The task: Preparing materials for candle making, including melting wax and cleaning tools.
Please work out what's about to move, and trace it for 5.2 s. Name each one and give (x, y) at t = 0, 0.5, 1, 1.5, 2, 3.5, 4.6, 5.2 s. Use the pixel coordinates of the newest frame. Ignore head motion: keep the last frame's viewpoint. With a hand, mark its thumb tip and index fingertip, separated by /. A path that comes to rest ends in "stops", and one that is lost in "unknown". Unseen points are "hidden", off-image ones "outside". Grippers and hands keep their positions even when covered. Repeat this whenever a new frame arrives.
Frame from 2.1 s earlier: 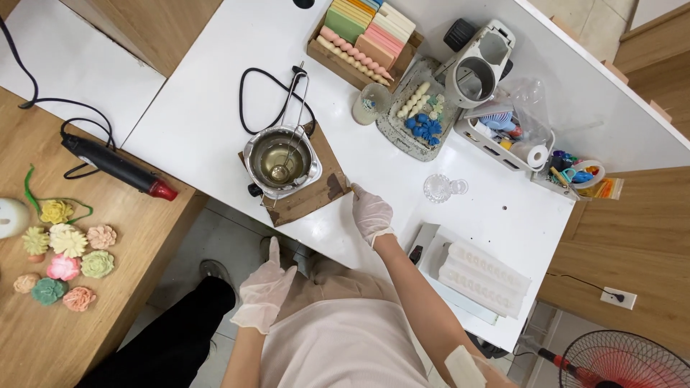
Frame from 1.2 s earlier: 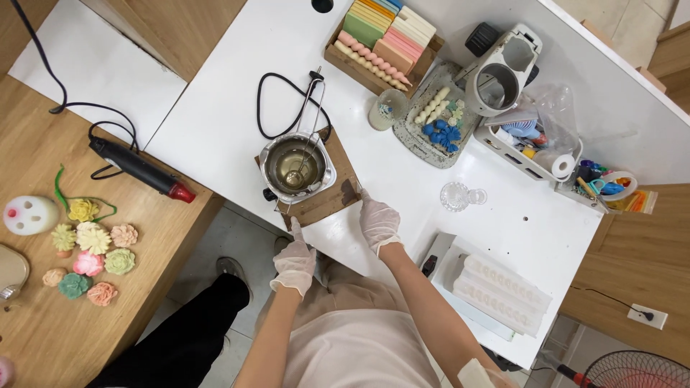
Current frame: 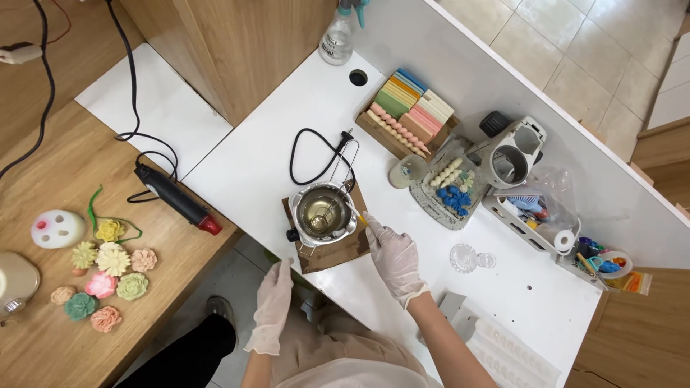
small yellow-handled scraper knife: (362, 219) (353, 210) (359, 220) (395, 241) (377, 247) (376, 263) stops
left hand: (288, 268)/(286, 266) (305, 245)/(309, 250) (301, 251)/(299, 251) (295, 253)/(288, 242) (313, 296)/(297, 266) (308, 298)/(296, 267) stops
right hand: (368, 232)/(366, 212) (366, 225)/(356, 207) (376, 236)/(365, 221) (400, 248)/(399, 236) (382, 259)/(380, 247) (382, 276)/(380, 263) stops

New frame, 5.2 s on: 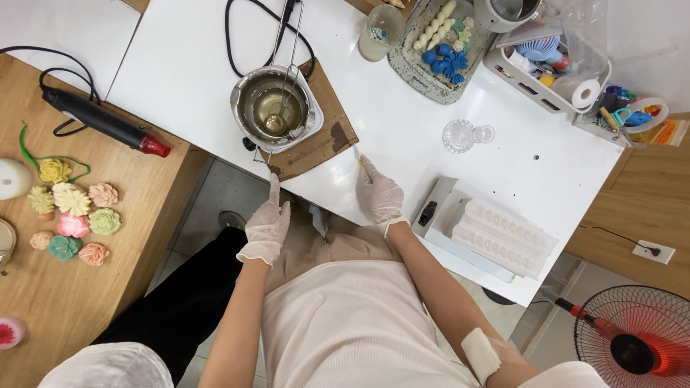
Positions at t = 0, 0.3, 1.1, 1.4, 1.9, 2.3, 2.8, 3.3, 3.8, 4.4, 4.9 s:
small yellow-handled scraper knife: (359, 158) (359, 156) (360, 158) (354, 159) (359, 157) (362, 157) (357, 157) (363, 155) (344, 164) (313, 93) (314, 96)
left hand: (289, 204)/(271, 174) (289, 204)/(271, 175) (290, 204)/(272, 173) (289, 204)/(272, 173) (289, 205)/(272, 175) (289, 205)/(273, 174) (289, 205)/(272, 173) (290, 205)/(273, 172) (290, 204)/(272, 172) (253, 140)/(267, 145) (278, 154)/(290, 156)
right hand: (368, 174)/(364, 157) (368, 174)/(364, 156) (370, 175)/(365, 156) (366, 178)/(356, 156) (373, 178)/(365, 156) (373, 177)/(366, 154) (374, 178)/(363, 154) (374, 176)/(367, 154) (353, 176)/(349, 160) (325, 99)/(322, 87) (324, 100)/(321, 90)

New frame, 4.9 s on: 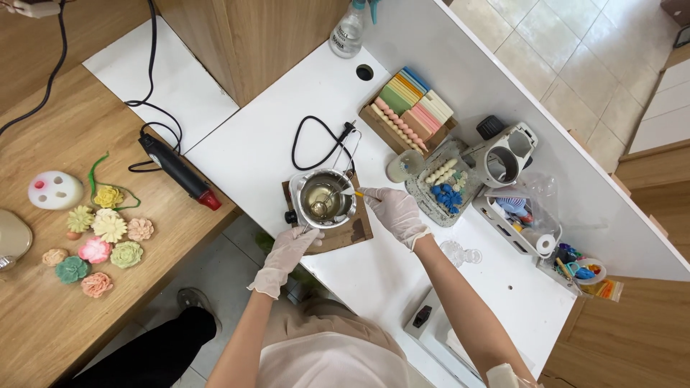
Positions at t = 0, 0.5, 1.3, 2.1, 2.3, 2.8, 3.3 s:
small yellow-handled scraper knife: (357, 194) (366, 194) (375, 196) (364, 230) (358, 231) (321, 236) (312, 232)
left hand: (315, 231)/(321, 236) (317, 229)/(322, 233) (317, 229)/(322, 234) (283, 229)/(283, 225) (269, 240)/(271, 237) (307, 259)/(292, 233) (311, 254)/(294, 226)
right hand: (365, 198)/(362, 191) (375, 198)/(375, 192) (384, 203)/(382, 194) (369, 235)/(368, 228) (363, 238)/(360, 231) (330, 247)/(324, 236) (314, 250)/(318, 234)

